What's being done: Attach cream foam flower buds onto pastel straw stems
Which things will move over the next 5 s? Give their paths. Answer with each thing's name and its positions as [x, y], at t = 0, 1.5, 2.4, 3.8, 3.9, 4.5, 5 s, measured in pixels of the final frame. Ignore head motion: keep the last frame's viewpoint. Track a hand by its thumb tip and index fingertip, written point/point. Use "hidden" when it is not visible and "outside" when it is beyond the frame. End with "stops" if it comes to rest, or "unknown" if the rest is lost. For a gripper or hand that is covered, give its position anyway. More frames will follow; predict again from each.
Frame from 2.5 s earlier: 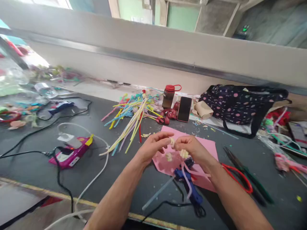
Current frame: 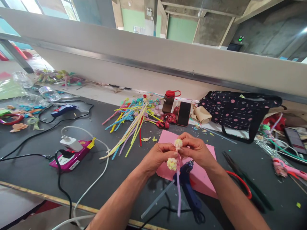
bunch of pastel straw stems with cream foam flower buds: [177, 157] [182, 168] [173, 154] [173, 149] [172, 150] [180, 156] [176, 152]
left hand: [179, 154]/[177, 158] [182, 167]/[182, 169] [175, 150]/[174, 152] [174, 146]/[171, 147] [175, 147]/[172, 148] [176, 155]/[176, 151] [175, 150]/[174, 150]
right hand: [180, 151]/[178, 151] [184, 160]/[184, 161] [180, 155]/[180, 158] [175, 147]/[175, 149] [175, 147]/[175, 149] [179, 154]/[178, 154] [176, 151]/[177, 155]

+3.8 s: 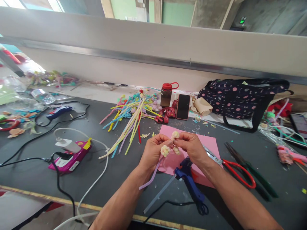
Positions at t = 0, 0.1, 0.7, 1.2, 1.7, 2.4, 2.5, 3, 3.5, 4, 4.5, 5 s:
bunch of pastel straw stems with cream foam flower buds: [171, 145] [171, 145] [178, 151] [174, 148] [174, 146] [173, 147] [173, 147] [173, 148] [175, 142] [172, 145] [172, 145] [169, 144]
left hand: [172, 142]/[169, 143] [173, 142]/[170, 143] [174, 151]/[174, 146] [173, 146]/[172, 146] [174, 145]/[173, 144] [174, 143]/[172, 146] [174, 142]/[173, 145] [169, 141]/[170, 135] [172, 142]/[172, 140] [173, 144]/[171, 145] [172, 144]/[171, 141] [166, 142]/[168, 141]
right hand: [173, 142]/[174, 144] [173, 143]/[173, 144] [177, 149]/[176, 150] [174, 146]/[176, 150] [175, 145]/[176, 149] [176, 144]/[175, 148] [176, 144]/[176, 148] [175, 147]/[177, 149] [177, 138]/[177, 142] [176, 142]/[175, 144] [175, 141]/[174, 142] [175, 146]/[169, 143]

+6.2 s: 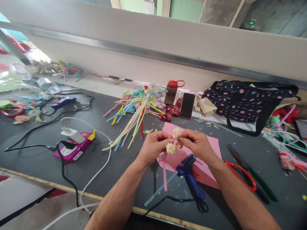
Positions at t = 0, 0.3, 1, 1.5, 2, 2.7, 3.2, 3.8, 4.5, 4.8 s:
bunch of pastel straw stems with cream foam flower buds: [173, 143] [173, 144] [179, 165] [177, 147] [174, 143] [176, 143] [173, 142] [174, 142] [181, 164] [183, 166]
left hand: [175, 141]/[172, 142] [175, 141]/[172, 142] [179, 160]/[182, 166] [178, 146]/[175, 147] [175, 143]/[173, 143] [177, 144]/[176, 144] [174, 142]/[174, 143] [175, 142]/[173, 142] [181, 160]/[182, 163] [186, 163]/[182, 164]
right hand: [180, 140]/[178, 142] [180, 146]/[177, 146] [186, 155]/[187, 157] [181, 145]/[183, 150] [183, 146]/[182, 152] [183, 143]/[182, 149] [182, 140]/[184, 151] [181, 143]/[179, 151] [187, 153]/[188, 156] [188, 155]/[187, 157]

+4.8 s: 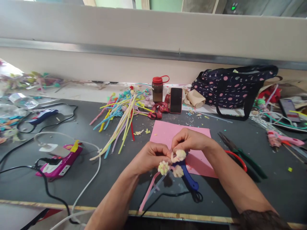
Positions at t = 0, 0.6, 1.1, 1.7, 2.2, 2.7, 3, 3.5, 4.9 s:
bunch of pastel straw stems with cream foam flower buds: [171, 164] [162, 142] [162, 141] [160, 143] [161, 144] [160, 144] [161, 145] [162, 145] [162, 141]
left hand: [173, 161]/[171, 162] [165, 141]/[163, 142] [165, 142]/[165, 139] [161, 143]/[160, 143] [162, 146]/[162, 146] [162, 143]/[163, 144] [163, 144]/[164, 146] [164, 144]/[164, 145] [164, 141]/[162, 142]
right hand: [175, 152]/[175, 154] [171, 147]/[170, 153] [166, 147]/[165, 151] [163, 144]/[162, 140] [163, 143]/[163, 141] [162, 143]/[161, 140] [164, 140]/[162, 140] [165, 140]/[164, 138] [163, 137]/[163, 135]

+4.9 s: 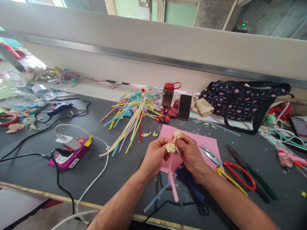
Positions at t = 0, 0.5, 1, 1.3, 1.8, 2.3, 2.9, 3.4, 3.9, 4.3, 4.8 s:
bunch of pastel straw stems with cream foam flower buds: [173, 145] [169, 144] [173, 145] [173, 146] [170, 144] [176, 151] [177, 141] [180, 140] [182, 148] [180, 149] [173, 146]
left hand: [175, 145]/[173, 146] [170, 143]/[168, 144] [173, 146]/[171, 146] [175, 148]/[172, 148] [171, 143]/[169, 144] [174, 147]/[173, 149] [174, 144]/[175, 143] [172, 146]/[178, 137] [173, 143]/[174, 134] [178, 149]/[182, 153] [175, 146]/[173, 146]
right hand: [175, 141]/[174, 139] [178, 141]/[173, 140] [176, 143]/[173, 140] [177, 144]/[175, 142] [174, 146]/[173, 145] [183, 151]/[179, 149] [180, 143]/[177, 146] [180, 139]/[180, 142] [182, 146]/[179, 145] [180, 148]/[178, 148] [175, 145]/[175, 146]

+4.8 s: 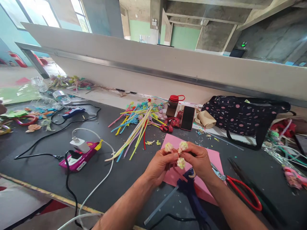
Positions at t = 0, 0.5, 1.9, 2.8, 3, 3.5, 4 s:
right hand: [180, 155]/[180, 156] [181, 155]/[175, 153] [179, 158]/[178, 163] [178, 152]/[180, 149] [179, 153]/[180, 150] [180, 152]/[181, 153] [180, 154]/[179, 144]

